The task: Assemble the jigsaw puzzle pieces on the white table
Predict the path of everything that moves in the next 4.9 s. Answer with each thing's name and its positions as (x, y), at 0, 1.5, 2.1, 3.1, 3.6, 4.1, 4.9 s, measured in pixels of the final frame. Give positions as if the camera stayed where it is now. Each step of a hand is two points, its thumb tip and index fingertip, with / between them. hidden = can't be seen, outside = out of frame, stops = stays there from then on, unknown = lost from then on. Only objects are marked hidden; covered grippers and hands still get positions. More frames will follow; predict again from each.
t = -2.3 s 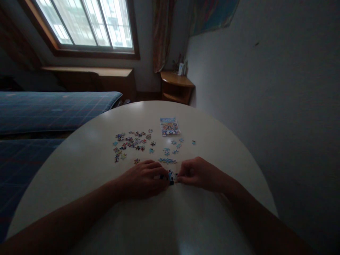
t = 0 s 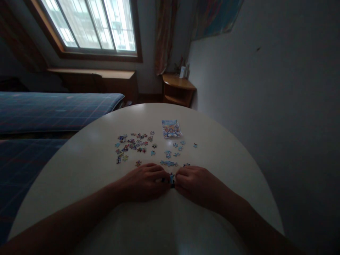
left hand: (167, 188)/(167, 187) (148, 155)/(148, 157) (118, 154)/(118, 155) (137, 144)/(141, 140) (149, 157)/(154, 145) (147, 150)/(149, 139) (147, 152)/(151, 142)
right hand: (179, 184)/(178, 186) (179, 179)/(180, 179) (191, 163)/(189, 166) (189, 163)/(187, 162) (190, 163)/(188, 164) (190, 163)/(189, 164) (193, 165)/(192, 165)

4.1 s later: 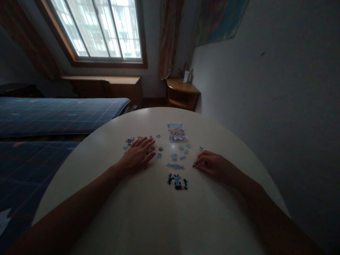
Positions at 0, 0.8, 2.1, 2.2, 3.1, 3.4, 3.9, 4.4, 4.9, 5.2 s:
small dark multicolored puzzle piece: (194, 166) (196, 167) (191, 167) (189, 168) (181, 175) (180, 176) (181, 176) (183, 178) stops
left hand: (154, 153)/(155, 142) (154, 154)/(157, 145) (158, 168)/(161, 167) (161, 170)/(164, 169) (173, 202)/(182, 195) stops
right hand: (196, 166)/(195, 167) (199, 168)/(198, 168) (195, 166)/(188, 166) (192, 168)/(185, 167) (186, 174)/(179, 175) (185, 176)/(178, 176) (187, 174)/(179, 178) (187, 173)/(178, 169) (187, 175)/(178, 156) (186, 174)/(179, 157)

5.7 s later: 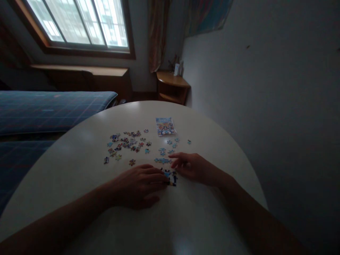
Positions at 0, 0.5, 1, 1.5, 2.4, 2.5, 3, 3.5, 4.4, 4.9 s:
joined dark blue puzzle section: (168, 177) (167, 176) (167, 175) (167, 175) (166, 174) (167, 175) (172, 180) stops
small dark and white puzzle piece: (175, 181) (173, 178) (173, 177) (173, 177) (173, 177) (174, 178) (180, 185) stops
small dark multicolored puzzle piece: (174, 171) (177, 171) (176, 175) (176, 177) (177, 178) (177, 179) (170, 171) (167, 172) (164, 171) (166, 168)
left hand: (160, 197)/(169, 189) (159, 194)/(168, 187) (159, 194)/(168, 186) (159, 194)/(167, 187) (159, 196)/(168, 188) (159, 197)/(168, 188) (162, 204)/(174, 195) (162, 209)/(172, 196) stops
right hand: (178, 170)/(168, 158) (181, 171)/(175, 172) (180, 176)/(175, 177) (181, 178)/(179, 180) (179, 182)/(176, 178) (181, 182)/(177, 181) (171, 171)/(169, 170) (170, 171)/(168, 171) (166, 170)/(164, 170) (169, 165)/(167, 167)

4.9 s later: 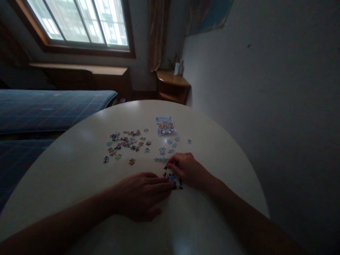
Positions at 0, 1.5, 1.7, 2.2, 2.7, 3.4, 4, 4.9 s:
left hand: (163, 209)/(171, 195) (132, 146)/(135, 143) (126, 144)/(128, 143) (131, 145)/(136, 144) (142, 160)/(149, 157) (149, 175)/(160, 165) (155, 177)/(164, 156) (111, 146)/(112, 146)
right hand: (168, 165)/(167, 167) (181, 162)/(177, 159) (183, 160)/(179, 157) (184, 159)/(180, 156) (184, 159)/(180, 156) (178, 164)/(173, 159) (175, 162)/(170, 150) (182, 156)/(180, 143)

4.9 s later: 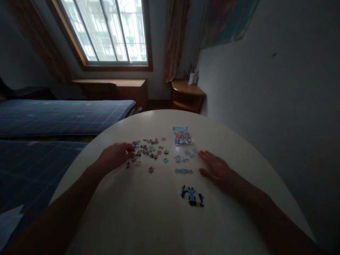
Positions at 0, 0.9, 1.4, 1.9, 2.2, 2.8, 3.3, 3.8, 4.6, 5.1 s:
small dark blue puzzle piece: hidden hidden hidden hidden hidden hidden hidden (139, 147) (178, 176) (182, 180)
left hand: (132, 153)/(133, 153) (134, 148)/(135, 147) (132, 142)/(135, 139) (134, 147)/(134, 148) (137, 147)/(138, 146) (144, 150)/(150, 141) (135, 144)/(137, 143) (138, 148)/(138, 148) (175, 176)/(178, 173) (181, 183)/(181, 174)
right hand: (200, 169)/(197, 154) (200, 169)/(197, 155) (201, 169)/(198, 155) (201, 169)/(197, 155) (201, 169)/(198, 155) (201, 169)/(198, 156) (201, 168)/(198, 155) (202, 168)/(198, 155) (179, 182)/(176, 174) (186, 184)/(179, 178)

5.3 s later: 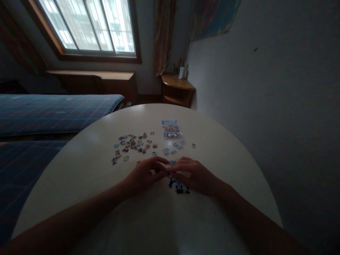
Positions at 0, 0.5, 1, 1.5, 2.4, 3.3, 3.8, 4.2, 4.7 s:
joined dark blue puzzle section: (179, 185) (179, 185) (179, 185) (176, 184) (180, 184) (176, 178) (174, 178) (173, 177) (172, 175)
small dark and white puzzle piece: (188, 190) (188, 190) (187, 190) (187, 189) (188, 188) (181, 182) (180, 182) (179, 181) (178, 178)
small dark blue puzzle piece: (169, 172) (172, 178) (177, 175) (183, 171) (194, 165) hidden hidden (191, 162) (190, 165)
left hand: (167, 173)/(169, 165) (167, 181)/(172, 174) (166, 188)/(169, 186) (168, 192)/(171, 186) (169, 215)/(183, 199) (165, 208)/(180, 190) (164, 201)/(179, 188) (164, 197)/(175, 188) (162, 188)/(171, 183)
right hand: (173, 176)/(165, 172) (176, 179)/(176, 175) (180, 177)/(178, 175) (181, 187)/(182, 186) (188, 172)/(187, 170) (180, 168)/(172, 165) (185, 165)/(177, 156) (195, 165)/(188, 155) (193, 165)/(185, 158)

